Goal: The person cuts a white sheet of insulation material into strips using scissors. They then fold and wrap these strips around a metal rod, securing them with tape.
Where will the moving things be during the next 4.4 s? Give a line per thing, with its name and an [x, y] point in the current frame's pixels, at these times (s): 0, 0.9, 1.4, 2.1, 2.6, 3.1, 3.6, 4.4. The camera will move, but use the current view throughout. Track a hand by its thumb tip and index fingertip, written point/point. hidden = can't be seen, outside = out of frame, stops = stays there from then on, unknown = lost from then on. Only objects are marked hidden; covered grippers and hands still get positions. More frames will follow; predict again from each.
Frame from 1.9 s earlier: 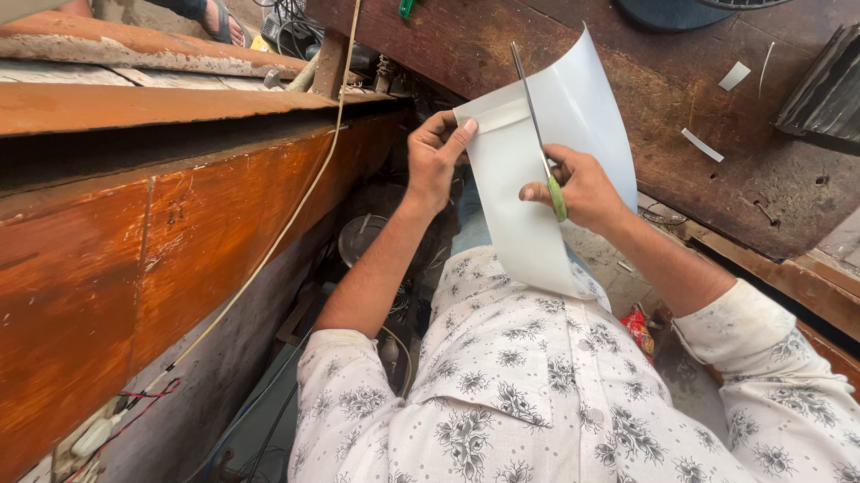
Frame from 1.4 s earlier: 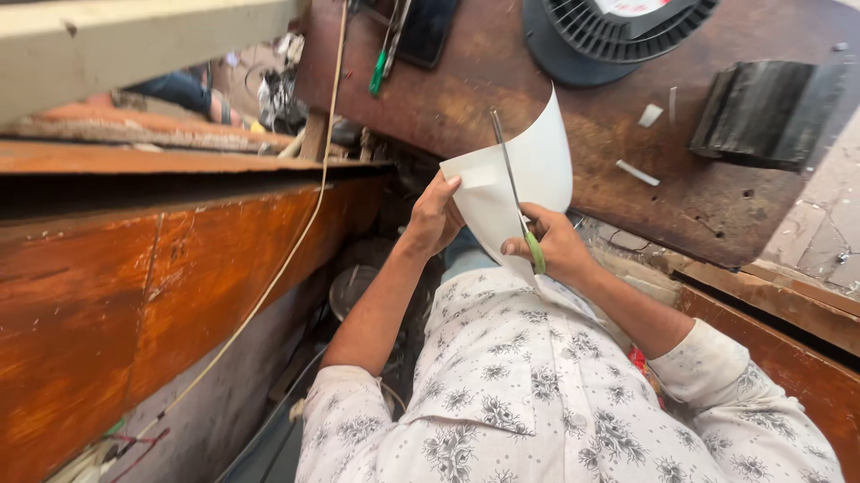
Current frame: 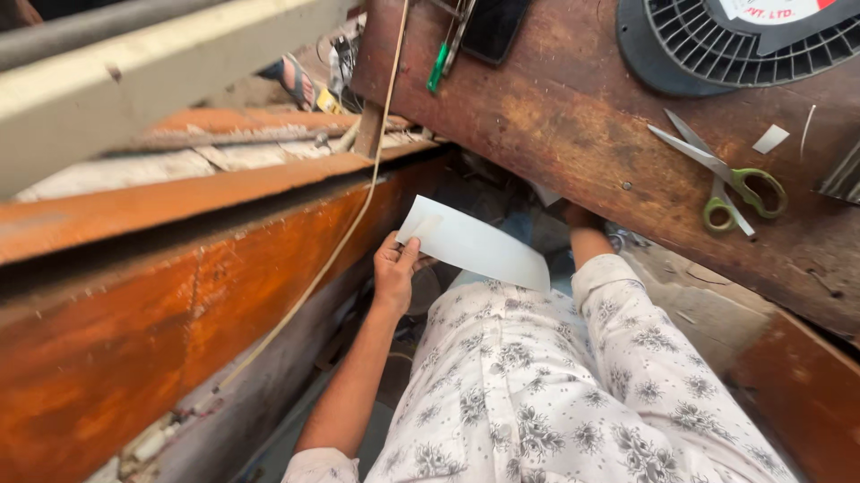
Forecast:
long white insulation strip: [473, 244] [712, 249] [726, 270] [754, 183] [809, 300] [791, 389] [761, 402] [782, 433]
large white insulation sheet: [546, 196] [571, 197] [571, 197] [571, 197] [571, 197] hidden hidden hidden
small white template strip: [425, 225] [583, 99] [634, 94] [634, 145] stops
left hand: [415, 238]/[421, 233] [570, 105]/[573, 109] [629, 88]/[609, 100] [736, 191]/[744, 175] [815, 258]/[832, 178] [776, 353]/[818, 335] [732, 364]/[759, 366] [726, 392]/[778, 410]
right hand: [547, 158]/[540, 163] [697, 257]/[701, 250] [718, 281]/[723, 275] [810, 235]/[819, 214] outside [818, 353]/[837, 348] [762, 391]/[771, 381] [764, 427]/[786, 430]

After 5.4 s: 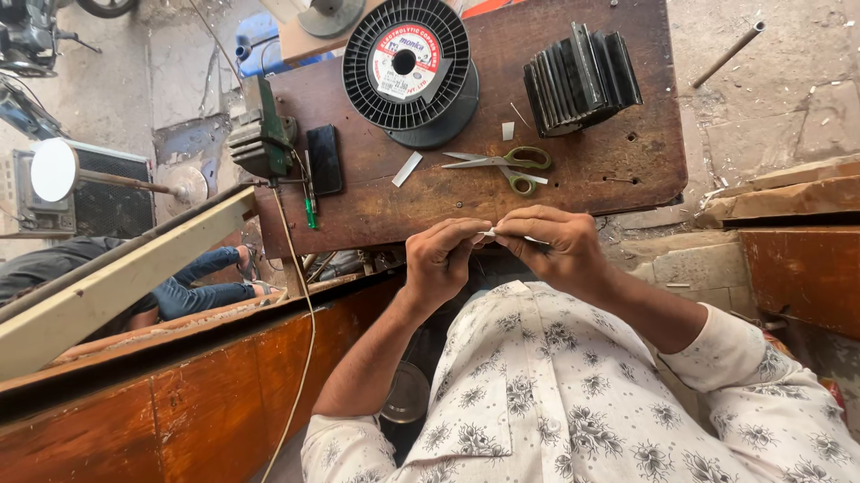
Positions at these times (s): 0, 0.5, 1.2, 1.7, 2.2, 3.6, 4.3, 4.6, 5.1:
long white insulation strip: [508, 235] [511, 240] [505, 236] [502, 244] [506, 244] [502, 231] [559, 210] [568, 201] [568, 181]
left hand: [475, 232]/[486, 224] [480, 235]/[489, 227] [478, 229]/[479, 227] [481, 226]/[481, 224] [475, 231]/[476, 228] [470, 224]/[470, 219] [497, 210]/[497, 204] [500, 203]/[493, 179] [492, 190]/[485, 183]
right hand: [500, 239]/[497, 229] [502, 245]/[497, 234] [495, 239]/[497, 226] [492, 238]/[493, 228] [494, 239]/[494, 229] [479, 234]/[481, 221] [525, 215]/[521, 206] [507, 221]/[508, 204] [507, 213]/[499, 206]

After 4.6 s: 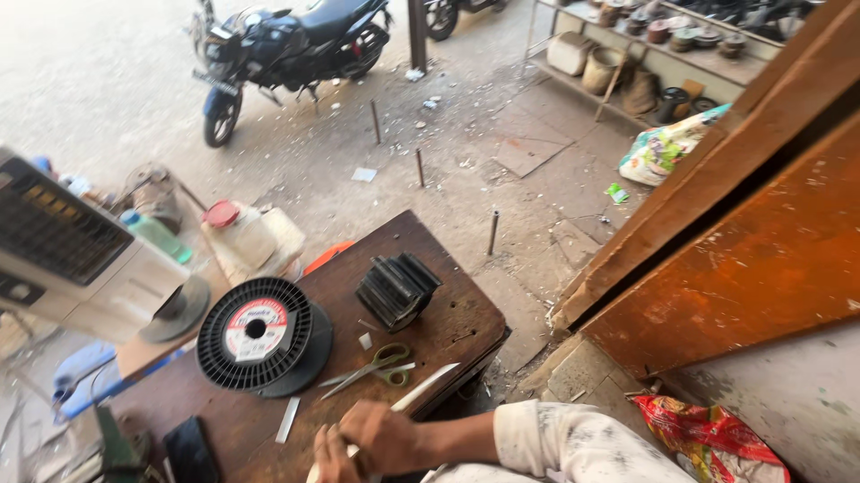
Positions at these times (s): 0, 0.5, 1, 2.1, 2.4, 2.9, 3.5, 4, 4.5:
long white insulation strip: [400, 404] [397, 388] [403, 386] [408, 391] [406, 393] [406, 404] [393, 410] [383, 413] [377, 416]
left hand: [355, 436]/[338, 419] [348, 427]/[338, 425] [352, 428]/[347, 431] [376, 427]/[363, 417] [373, 421]/[365, 423] [373, 423]/[366, 430] [373, 428]/[362, 431] [362, 436]/[361, 432] [369, 435]/[350, 429]
right hand: [354, 451]/[348, 436] [353, 444]/[345, 441] [356, 436]/[356, 429] [375, 428]/[365, 417] [377, 417]/[369, 413] [377, 427]/[372, 419] [378, 419]/[370, 417] [361, 435]/[355, 425] [360, 430]/[345, 421]

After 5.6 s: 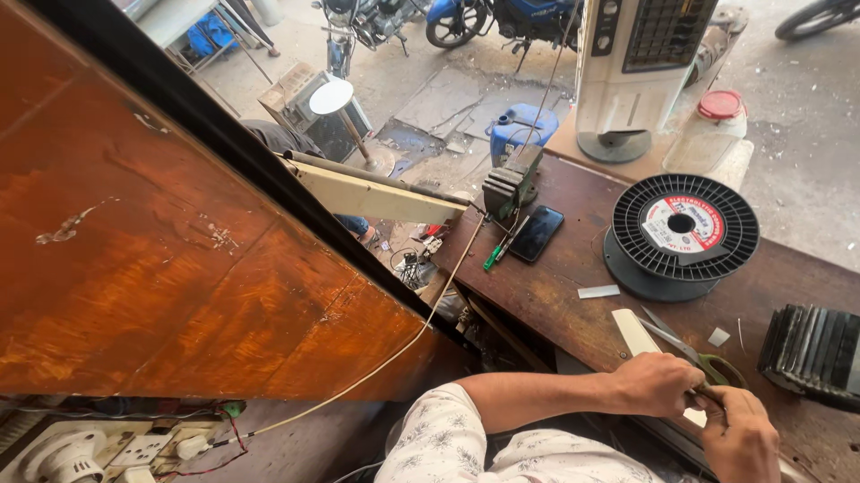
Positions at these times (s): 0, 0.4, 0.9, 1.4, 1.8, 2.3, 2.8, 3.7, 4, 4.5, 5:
long white insulation strip: [685, 400] [690, 412] [709, 395] [680, 380] [676, 382] [680, 381] [669, 372] [656, 360] [650, 358] [644, 347] [636, 340]
left hand: [686, 404]/[686, 392] [689, 415]/[686, 398] [694, 421]/[717, 405] [677, 399]/[682, 389] [677, 397]/[675, 389] [674, 400]/[682, 389] [672, 400]/[679, 389] [665, 402]/[672, 390] [671, 398]/[675, 391] stops
right hand: [706, 403]/[711, 390] [705, 401]/[709, 392] [716, 414]/[712, 391] [706, 410]/[707, 391] [701, 413]/[707, 398] [689, 407]/[703, 392] [691, 402]/[702, 392] [687, 403]/[697, 391] [706, 413]/[706, 396] stops

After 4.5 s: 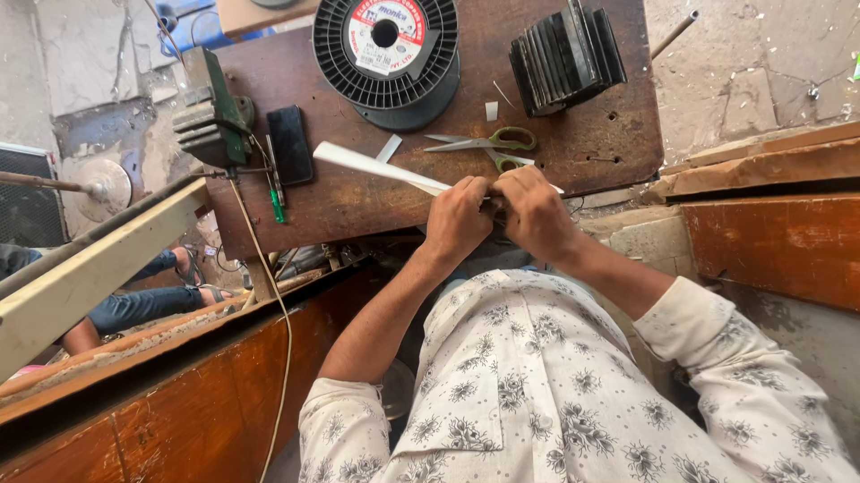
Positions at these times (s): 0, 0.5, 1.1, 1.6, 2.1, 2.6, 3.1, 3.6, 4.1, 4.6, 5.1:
long white insulation strip: [437, 188] [427, 187] [415, 188] [406, 179] [403, 173] [409, 147] [403, 139] [390, 129] [383, 116] [372, 136] [378, 122]
left hand: [490, 202]/[486, 195] [489, 203]/[486, 197] [490, 204]/[489, 194] [489, 201]/[484, 198] [481, 200]/[481, 190] [501, 184]/[494, 179] [511, 172]/[504, 170] [513, 168]/[502, 165] stops
right hand: [508, 200]/[497, 188] [512, 200]/[501, 188] [499, 205]/[498, 192] [509, 197]/[502, 188] [498, 198]/[493, 194] [513, 184]/[511, 172] [525, 174]/[524, 163] [521, 161]/[520, 155] [519, 159]/[521, 159] [521, 166]/[524, 157] [528, 163]/[531, 150]

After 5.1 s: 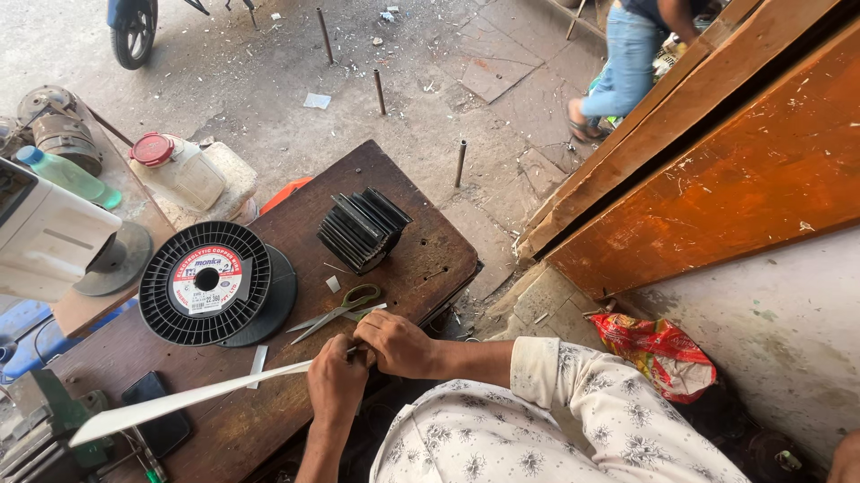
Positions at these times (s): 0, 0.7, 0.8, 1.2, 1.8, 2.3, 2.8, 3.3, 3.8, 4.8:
long white insulation strip: [222, 389] [301, 316] [291, 324] [342, 355] [377, 350] [371, 334] [354, 328] [340, 379] [347, 402] [348, 401]
left hand: [361, 347]/[353, 349] [286, 318]/[275, 318] [267, 326]/[268, 334] [312, 368]/[309, 364] [358, 346]/[351, 340] [344, 365]/[346, 358] [333, 386]/[333, 381] [323, 396]/[311, 389] [289, 440]/[279, 448] [337, 434]/[328, 430]
right hand: [364, 344]/[358, 336] [338, 358]/[345, 317] [331, 373]/[332, 348] [364, 346]/[342, 334] [355, 344]/[361, 331] [424, 295]/[430, 293] [380, 329]/[382, 327] [341, 382]/[319, 384] [351, 393]/[336, 397] [342, 409]/[339, 402]

